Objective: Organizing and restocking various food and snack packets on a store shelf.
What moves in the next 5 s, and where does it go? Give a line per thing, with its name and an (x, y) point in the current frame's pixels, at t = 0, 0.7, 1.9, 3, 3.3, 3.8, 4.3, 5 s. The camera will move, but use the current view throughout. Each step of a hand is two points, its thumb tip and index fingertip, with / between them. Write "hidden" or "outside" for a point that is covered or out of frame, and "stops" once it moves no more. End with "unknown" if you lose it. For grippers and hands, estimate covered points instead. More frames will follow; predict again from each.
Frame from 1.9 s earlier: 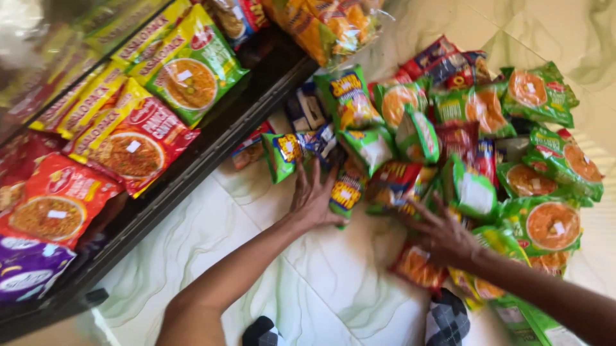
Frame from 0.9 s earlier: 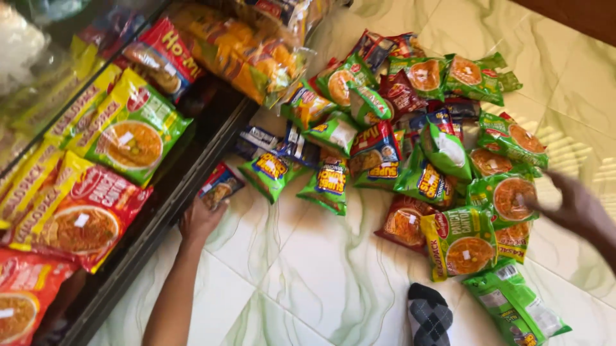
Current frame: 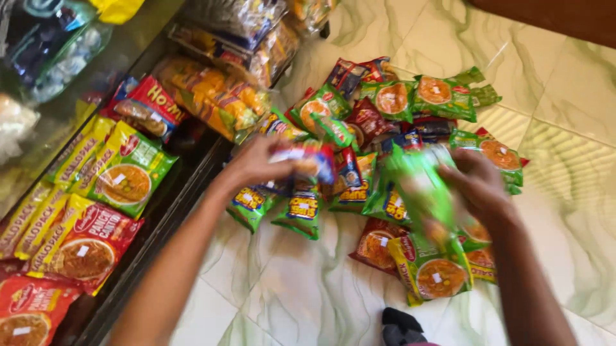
red and blue Ho-Mi noodle packet: (306, 160) (325, 135) (325, 135) (317, 140) (314, 149) (249, 166) (238, 173) (244, 160)
green snack bag with white back label: (424, 192) (391, 120) hidden (399, 131) stops
left hand: (296, 168)/(290, 156) (304, 94)/(303, 93) (323, 164)/(319, 130) (312, 146)/(305, 131) (311, 145)/(319, 148) (240, 153)/(256, 166) (232, 168)/(250, 181) (248, 195)/(260, 179)
right hand: (439, 172)/(438, 167) (421, 130)/(431, 108) (353, 88)/(340, 62) (349, 125)/(355, 121) (341, 136)/(351, 133) (295, 138)/(313, 145) (302, 132)/(313, 146) (295, 156)/(310, 164)

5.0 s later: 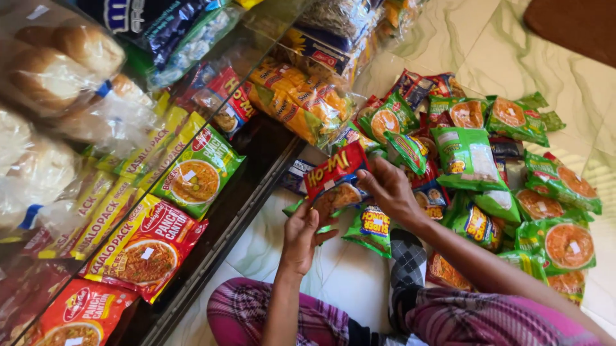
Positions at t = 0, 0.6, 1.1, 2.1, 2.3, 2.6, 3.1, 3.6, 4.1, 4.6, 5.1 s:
red and blue Ho-Mi noodle packet: (337, 181) (330, 187) (331, 183) (329, 208) (325, 208) (325, 206) (314, 203) (312, 204) (325, 224) (312, 211) (297, 189)
left hand: (314, 211)/(320, 195) (307, 220)/(303, 217) (299, 210)/(301, 213) (289, 197)/(295, 203) (283, 200)/(289, 203) (280, 202)/(287, 209) (267, 203)/(276, 213) (260, 207)/(273, 213) (315, 206)/(294, 182) (283, 197)/(296, 197) (297, 216)/(287, 198)
right hand: (361, 175)/(373, 184) (361, 171)/(364, 186) (365, 168)/(369, 173) (353, 179)/(354, 179) (353, 177)/(369, 188) (354, 175)/(370, 187) (350, 190)/(339, 180) (344, 192)/(349, 205) (340, 207)/(362, 208) (339, 186)/(330, 192) (328, 197)/(321, 189)

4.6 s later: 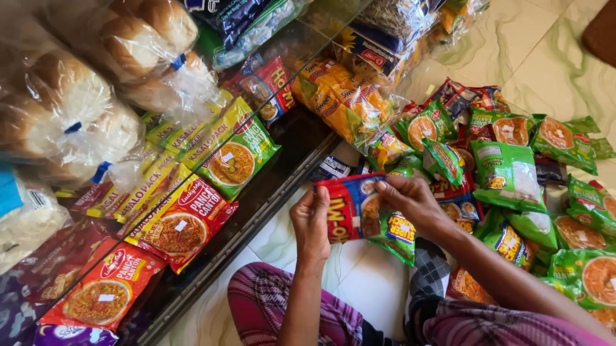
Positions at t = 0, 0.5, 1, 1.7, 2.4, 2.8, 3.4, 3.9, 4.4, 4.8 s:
red and blue Ho-Mi noodle packet: (352, 208) (342, 184) (336, 154) (312, 119) (295, 104) (296, 99) (302, 112) (286, 101) (283, 110) (275, 110)
left hand: (324, 189)/(336, 191) (335, 209)/(328, 191) (325, 175)/(313, 160) (299, 135)/(292, 132) (293, 128)/(282, 122) (296, 129)/(282, 118) (303, 179)/(301, 155) (312, 162)/(296, 135) (302, 176)/(291, 151) (260, 191)/(262, 177)
right hand: (381, 187)/(368, 193) (367, 197)/(359, 188) (357, 164)/(351, 155) (326, 129)/(333, 130) (305, 127)/(309, 107) (297, 125)/(294, 103) (306, 134)/(313, 97) (299, 124)/(305, 112) (296, 139)/(297, 120) (281, 190)/(272, 174)

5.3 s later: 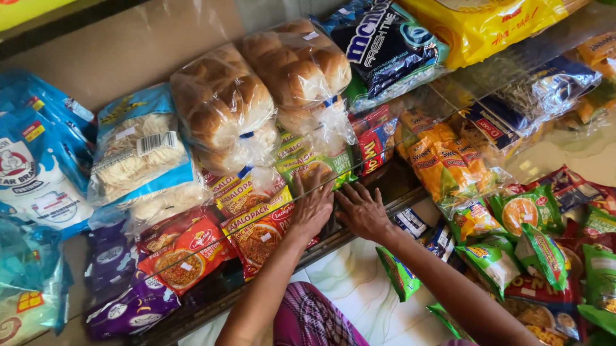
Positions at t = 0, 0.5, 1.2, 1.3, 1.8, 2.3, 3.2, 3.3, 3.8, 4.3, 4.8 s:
long clear bag of orange snack packs: (447, 161) (447, 161) (447, 161) (447, 161) (447, 161) (447, 161) (447, 161) (447, 161) (442, 158) (464, 184) (527, 229)
left hand: (328, 200)/(328, 191) (318, 224)/(326, 206) (283, 230)/(294, 212) (283, 229)/(293, 210) (284, 231)/(296, 211) (291, 252)/(308, 229) (409, 264)/(420, 239) (413, 261)/(418, 233) (412, 209)/(401, 192) (418, 172)/(422, 169) (427, 168)/(451, 172)
right hand: (337, 215)/(339, 191) (342, 215)/(344, 192) (331, 247)/(325, 223) (331, 247)/(325, 223) (332, 248)/(325, 221) (338, 251)/(330, 221) (461, 240)/(474, 214) (472, 226)/(487, 207) (454, 177)/(461, 173) (498, 216)/(511, 211) (591, 290)/(613, 268)

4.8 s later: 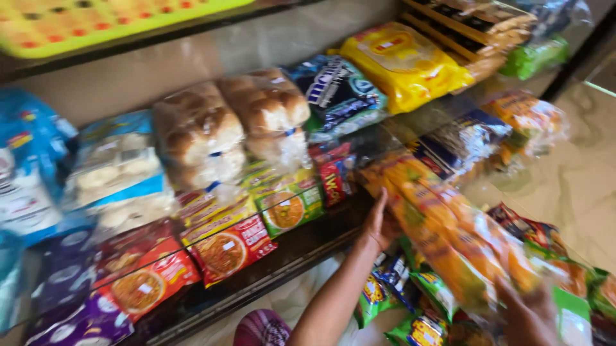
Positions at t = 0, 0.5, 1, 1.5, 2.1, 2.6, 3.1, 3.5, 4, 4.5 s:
long clear bag of orange snack packs: (450, 231) (487, 262) (447, 182) (382, 79) (356, 55) (353, 56) (364, 51) (344, 71) (333, 63) (317, 51)
left hand: (379, 190)/(400, 194) (424, 242)/(432, 225) (350, 189)/(352, 164) (306, 104)/(304, 98) (306, 61)/(304, 61) (314, 68)/(317, 73) (308, 56)/(311, 54) (277, 52)/(269, 49) (286, 63)/(276, 65) (255, 123)/(249, 121)

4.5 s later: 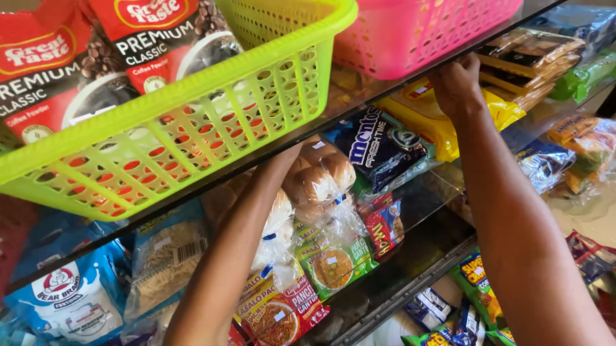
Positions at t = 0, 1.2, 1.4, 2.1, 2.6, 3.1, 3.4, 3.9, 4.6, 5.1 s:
long clear bag of orange snack packs: (361, 91) (349, 100) (350, 94) (381, 70) (381, 70) (381, 69) (391, 73) (391, 71) (397, 72) (397, 72)
left hand: (304, 173)/(296, 170) (320, 103)/(314, 104) (317, 112)/(313, 106) (349, 125)/(349, 87) (357, 119)/(369, 88) (354, 123)/(373, 88) (351, 125)/(370, 87) (356, 133)/(360, 88) (364, 169)/(375, 113) (388, 225)/(390, 166)
right hand: (434, 47)/(439, 35) (384, 78)/(378, 70) (386, 75)/(384, 62) (369, 101)/(380, 72) (366, 114)/(378, 88) (369, 116)/(384, 86) (373, 124)/(392, 84) (385, 125)/(393, 87) (450, 124)/(448, 73) (495, 166)/(497, 120)

